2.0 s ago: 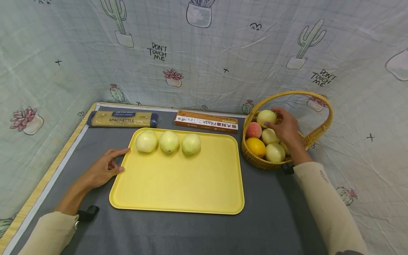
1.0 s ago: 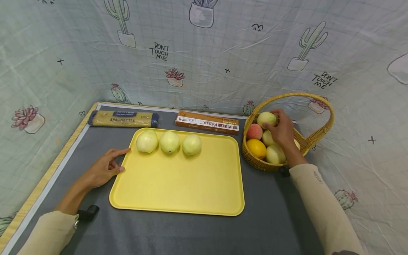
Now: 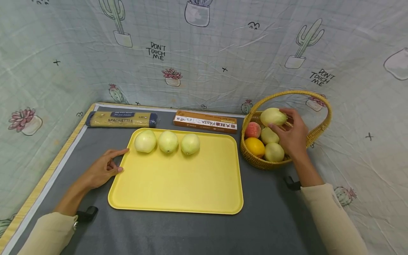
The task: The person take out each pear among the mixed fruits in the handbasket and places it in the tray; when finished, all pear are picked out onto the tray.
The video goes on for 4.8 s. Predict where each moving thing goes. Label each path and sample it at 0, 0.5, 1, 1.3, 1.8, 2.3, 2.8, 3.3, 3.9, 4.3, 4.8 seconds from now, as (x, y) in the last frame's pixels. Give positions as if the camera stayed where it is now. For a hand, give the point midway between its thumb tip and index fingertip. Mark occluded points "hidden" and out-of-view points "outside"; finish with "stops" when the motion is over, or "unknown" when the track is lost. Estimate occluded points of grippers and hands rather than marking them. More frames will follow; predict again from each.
pale green pear: (273, 118) (274, 124) (257, 130) (242, 133) (222, 137) (215, 141) (214, 142) stops
right hand: (274, 116) (277, 123) (259, 131) (244, 135) (222, 140) (214, 141) (215, 141) (218, 144) (224, 141) (246, 134) (267, 129)

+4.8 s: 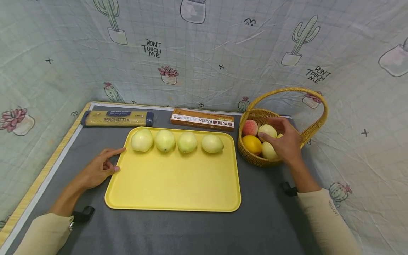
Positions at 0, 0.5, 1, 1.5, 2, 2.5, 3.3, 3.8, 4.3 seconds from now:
pale green pear: (267, 133) (267, 133) (266, 132) (267, 130) (269, 126) (266, 125) (232, 127) (199, 136) (169, 146)
right hand: (264, 126) (267, 125) (264, 130) (266, 127) (270, 122) (266, 122) (230, 127) (196, 135) (165, 146)

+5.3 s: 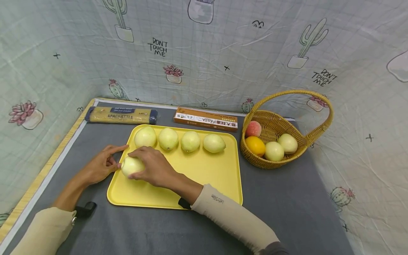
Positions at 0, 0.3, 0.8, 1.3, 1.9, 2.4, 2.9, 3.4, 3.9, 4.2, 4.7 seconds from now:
left hand: (124, 156) (123, 157) (121, 156) (121, 156) (121, 159) (120, 164) stops
right hand: (126, 167) (126, 168) (127, 166) (132, 162) (155, 151) (188, 138) (226, 130) (258, 130) (274, 140) (273, 145) (270, 148)

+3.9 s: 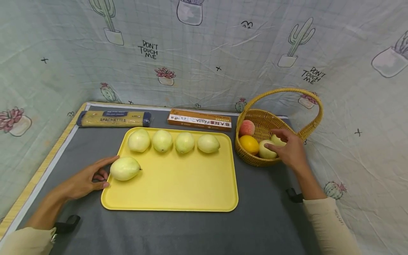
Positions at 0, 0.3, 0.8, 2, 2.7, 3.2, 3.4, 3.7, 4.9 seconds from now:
pale green pear: (267, 149) (267, 149) (267, 149) (272, 141) (251, 138) (226, 142) (215, 144) (200, 149) (159, 164)
right hand: (267, 138) (266, 143) (263, 146) (269, 137) (249, 137) (222, 141) (212, 143) (196, 150) (152, 164)

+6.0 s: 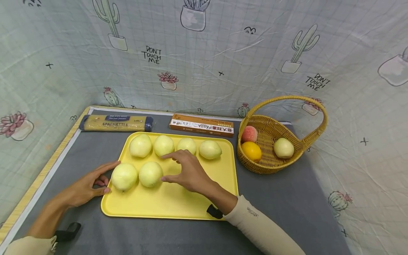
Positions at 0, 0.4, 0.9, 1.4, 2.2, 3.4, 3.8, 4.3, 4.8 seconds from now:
pale green pear: (284, 148) (284, 148) (284, 148) (283, 148) (283, 148) (279, 143) (271, 139) (251, 144) (227, 157)
right hand: (160, 169) (186, 158) (225, 146) (256, 141) (278, 142) (276, 140) (270, 136) (250, 142) (223, 156)

